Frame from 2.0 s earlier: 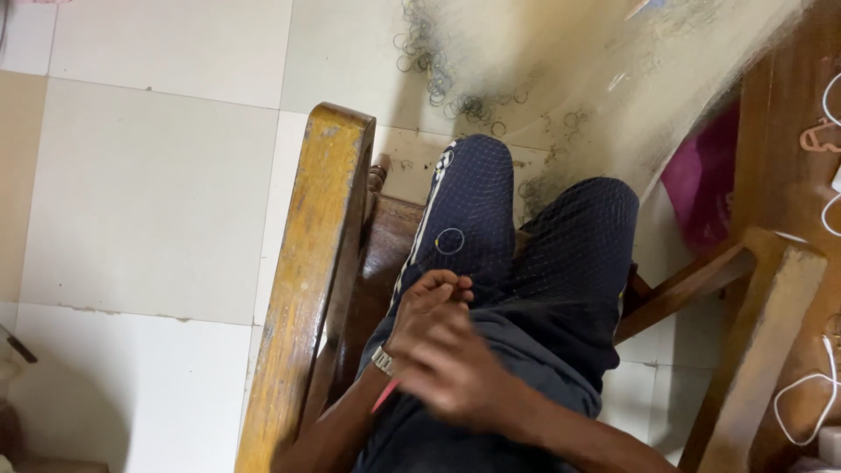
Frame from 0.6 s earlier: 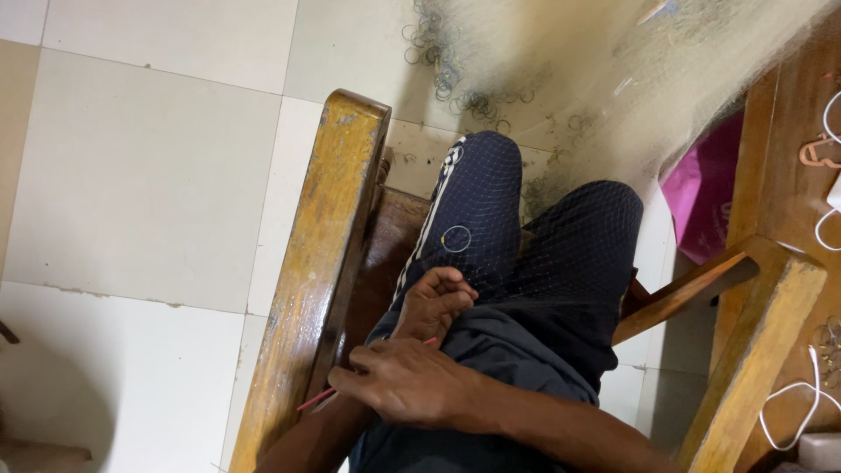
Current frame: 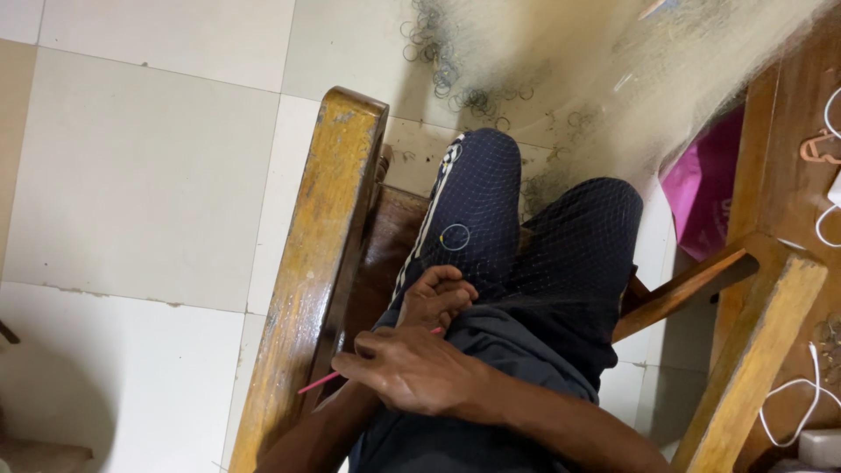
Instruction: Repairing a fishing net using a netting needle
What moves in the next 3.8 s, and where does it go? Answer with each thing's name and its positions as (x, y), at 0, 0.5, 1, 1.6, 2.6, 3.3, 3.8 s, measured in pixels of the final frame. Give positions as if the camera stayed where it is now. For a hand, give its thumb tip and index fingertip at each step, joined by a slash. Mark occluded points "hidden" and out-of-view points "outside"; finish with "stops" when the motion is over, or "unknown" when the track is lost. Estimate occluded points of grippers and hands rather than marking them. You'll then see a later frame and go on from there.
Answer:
pink netting needle: (365, 361) (354, 346) (354, 354) (509, 271) (460, 274) (427, 275) (396, 301)
right hand: (363, 373)/(344, 365) (348, 359)/(335, 349) (347, 368)/(334, 356) (522, 277)/(510, 269) (476, 280)/(466, 268) (427, 271)/(418, 277) (418, 299)/(405, 302)

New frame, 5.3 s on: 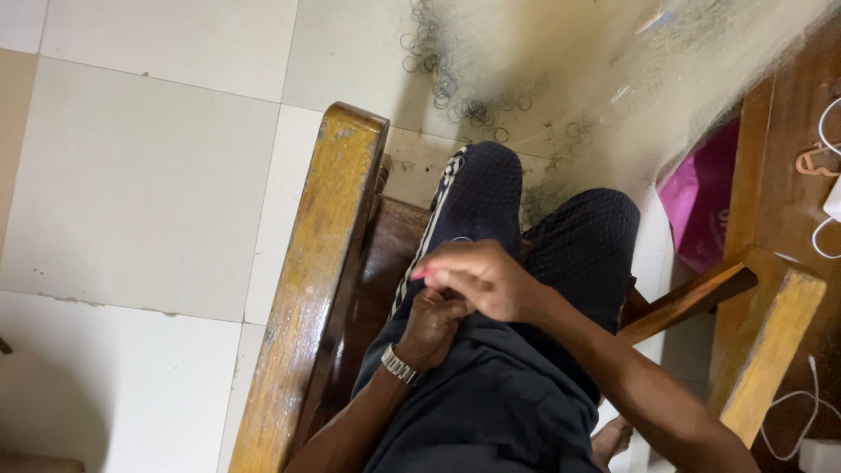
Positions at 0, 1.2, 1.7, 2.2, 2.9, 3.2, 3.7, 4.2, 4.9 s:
pink netting needle: (423, 273) (517, 261) (511, 265) (478, 315) (322, 408) (313, 350) (339, 323) (343, 327) (497, 251)
right hand: (438, 273)/(413, 267) (513, 270)/(492, 271) (504, 279)/(490, 281) (463, 330)/(455, 325) (357, 401)/(322, 394) (337, 350)/(337, 353) (342, 326)/(321, 326) (347, 330)/(327, 332) (501, 268)/(490, 256)

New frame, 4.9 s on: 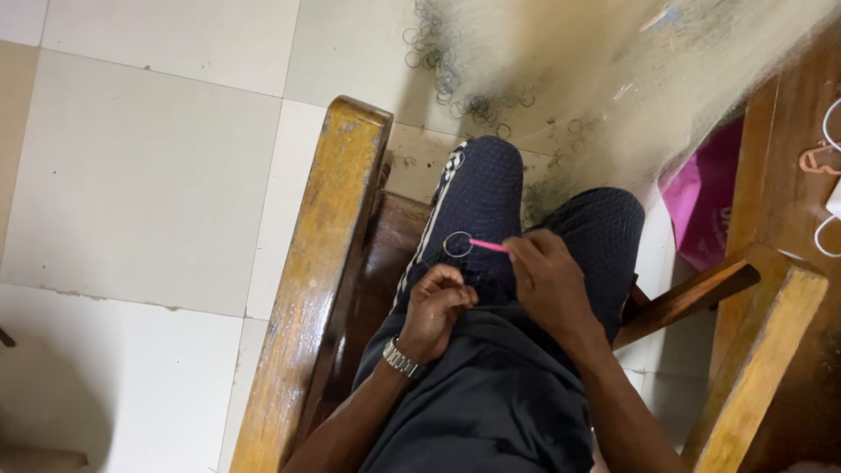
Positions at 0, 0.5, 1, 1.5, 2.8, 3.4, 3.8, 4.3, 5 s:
pink netting needle: (499, 248) (480, 296) (474, 296) (510, 288) (492, 314) (493, 312) stops
right hand: (503, 265)/(492, 253) (476, 300)/(482, 298) (472, 296)/(481, 294) (530, 291)/(518, 280) (508, 330)/(497, 314) (514, 331)/(503, 310) (515, 333)/(502, 309) (508, 322)/(497, 304) (510, 323)/(499, 306)

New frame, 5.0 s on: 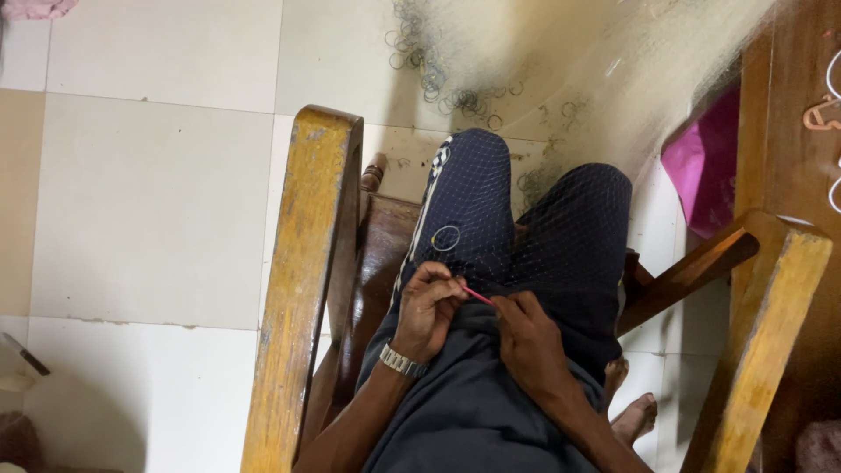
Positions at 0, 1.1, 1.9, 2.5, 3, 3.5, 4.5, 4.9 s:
pink netting needle: (484, 300) (462, 285) (433, 221) (313, 250) (309, 267) (469, 213) (494, 266) (496, 268)
translucent fishing net: (594, 87) (588, 86) (586, 87) (578, 85) (578, 83) (576, 87) stops
left hand: (458, 287)/(448, 277) (459, 289)/(448, 275) (459, 288)/(448, 274) (444, 280)/(437, 261) (452, 276)/(454, 261) stops
right hand: (501, 314)/(490, 298) (483, 311)/(481, 296) (424, 217)/(420, 223) (331, 258)/(309, 256) (337, 272)/(309, 264) (483, 219)/(464, 201) (508, 261)/(501, 262) (502, 265)/(497, 268)

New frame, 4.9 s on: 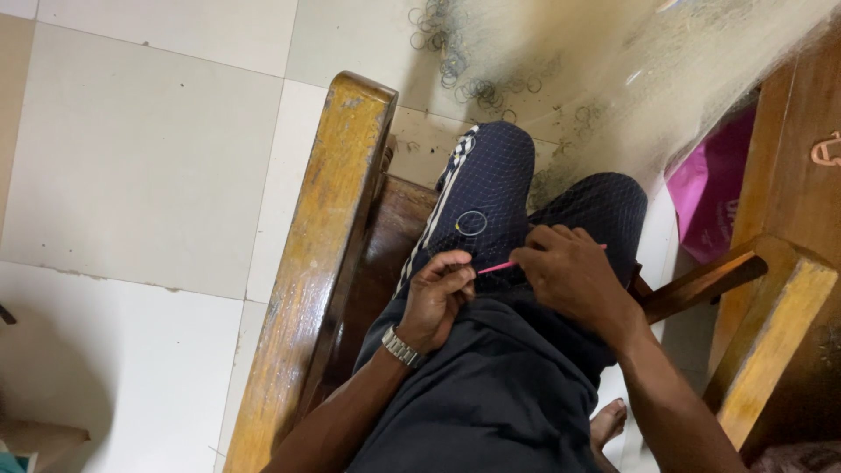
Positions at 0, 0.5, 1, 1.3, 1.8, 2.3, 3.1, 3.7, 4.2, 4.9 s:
pink netting needle: (515, 263) (477, 278) (408, 360) (411, 348) (393, 347) (414, 353) (388, 338) (415, 227) (406, 220) (413, 218)
left hand: (469, 274)/(468, 258) (467, 276)/(467, 260) (462, 283)/(466, 269) (463, 294)/(462, 275) (464, 295)/(459, 276) (459, 291)/(467, 281) (443, 284)/(446, 275) (458, 291)/(460, 286) stops
right hand: (522, 261)/(516, 264) (483, 275)/(469, 262) (420, 339)/(411, 338) (387, 361)/(387, 356) (370, 357)/(358, 352) (395, 364)/(385, 366) (413, 319)/(386, 319) (431, 225)/(407, 218) (421, 220)/(404, 220) (429, 218)/(410, 219)

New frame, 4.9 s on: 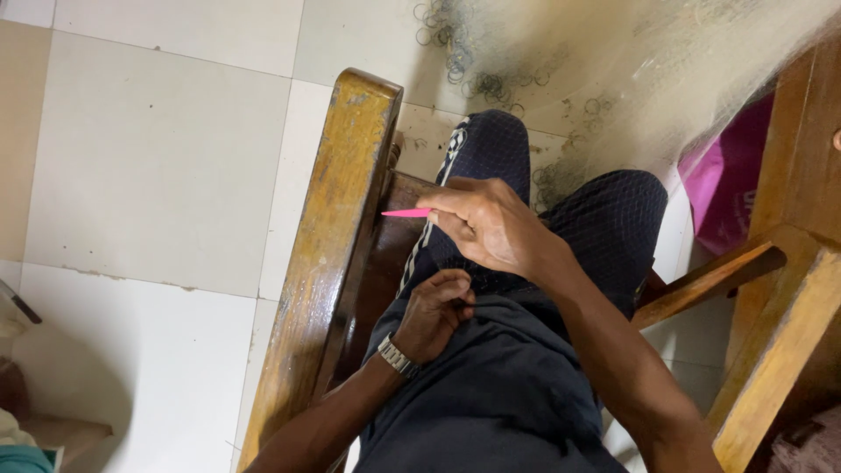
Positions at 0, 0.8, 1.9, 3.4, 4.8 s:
pink netting needle: (420, 213) (400, 215) (498, 286) (468, 283) (448, 194)
right hand: (437, 212)/(418, 213) (424, 219)/(399, 215) (513, 287)/(504, 282) (473, 285)/(464, 269) (467, 203)/(441, 187)

